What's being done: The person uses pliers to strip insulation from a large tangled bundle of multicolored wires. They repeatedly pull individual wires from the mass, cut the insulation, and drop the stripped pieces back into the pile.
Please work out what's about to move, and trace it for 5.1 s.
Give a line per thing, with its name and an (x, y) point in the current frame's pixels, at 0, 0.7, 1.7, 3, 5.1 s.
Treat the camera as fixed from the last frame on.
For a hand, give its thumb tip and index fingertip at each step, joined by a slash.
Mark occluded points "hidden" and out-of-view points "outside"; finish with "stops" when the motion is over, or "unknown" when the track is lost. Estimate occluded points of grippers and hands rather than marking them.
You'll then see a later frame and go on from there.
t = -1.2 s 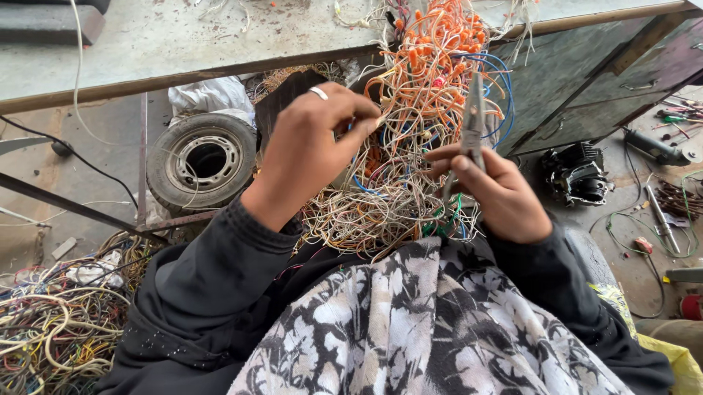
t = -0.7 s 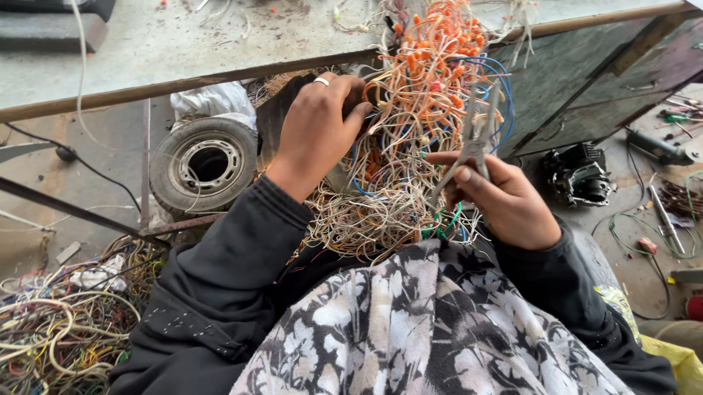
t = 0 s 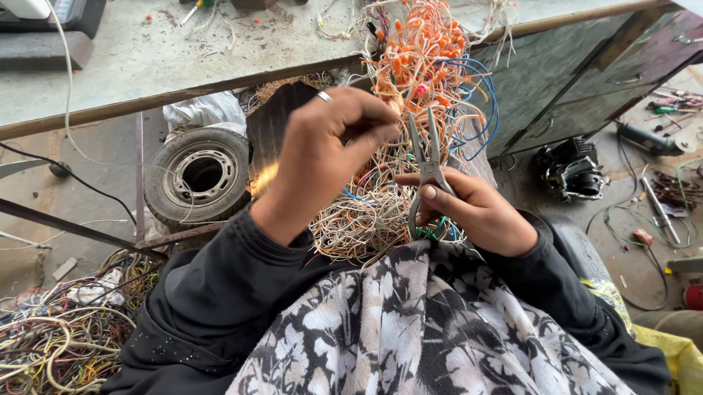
metal needle-nose pliers: (429, 173) (427, 170) (412, 165) (442, 148) (490, 133)
left hand: (394, 131)/(392, 117) (385, 156)/(386, 140) (392, 168)/(394, 158) (352, 140)/(351, 136) (404, 318)/(406, 313)
right hand: (427, 191)/(401, 179) (425, 193)/(406, 180) (406, 192)/(401, 179) (431, 168)/(412, 153) (483, 146)/(458, 134)

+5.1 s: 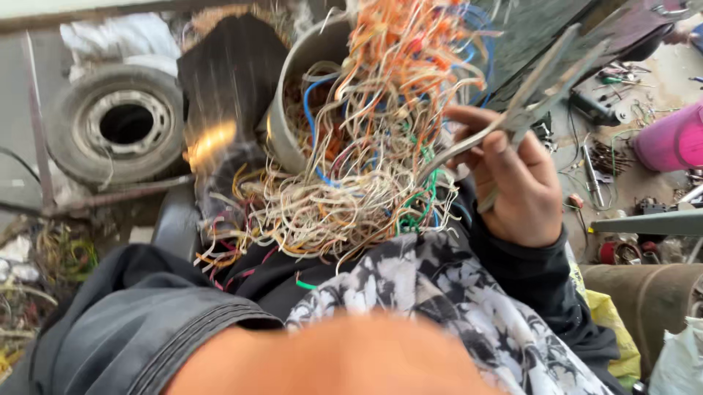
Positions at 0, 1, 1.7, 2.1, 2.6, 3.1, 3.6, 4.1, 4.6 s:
metal needle-nose pliers: (516, 118) (516, 128) (490, 138) (473, 147) (399, 176) (398, 162) (405, 157) (413, 155) (465, 165)
tangled bundle of orange, white and blue wires: (384, 104) (419, 91) (425, 91) (429, 100) (431, 94) (443, 93) (438, 91) (433, 95) (433, 95)
left hand: outside (378, 107)/(414, 81) (378, 105)/(391, 90) (398, 102)/(408, 80) (363, 117)/(363, 91) (378, 164)/(395, 150) (399, 182)/(407, 162) (362, 136)/(358, 124) (357, 137)/(364, 129)
right hand: (508, 135)/(474, 115) (505, 142)/(471, 128) (481, 156)/(444, 144) (467, 163)/(431, 152) (400, 200)/(361, 188) (396, 184)/(362, 168) (386, 196)/(376, 183) (396, 190)/(375, 192) (452, 187)/(431, 156)

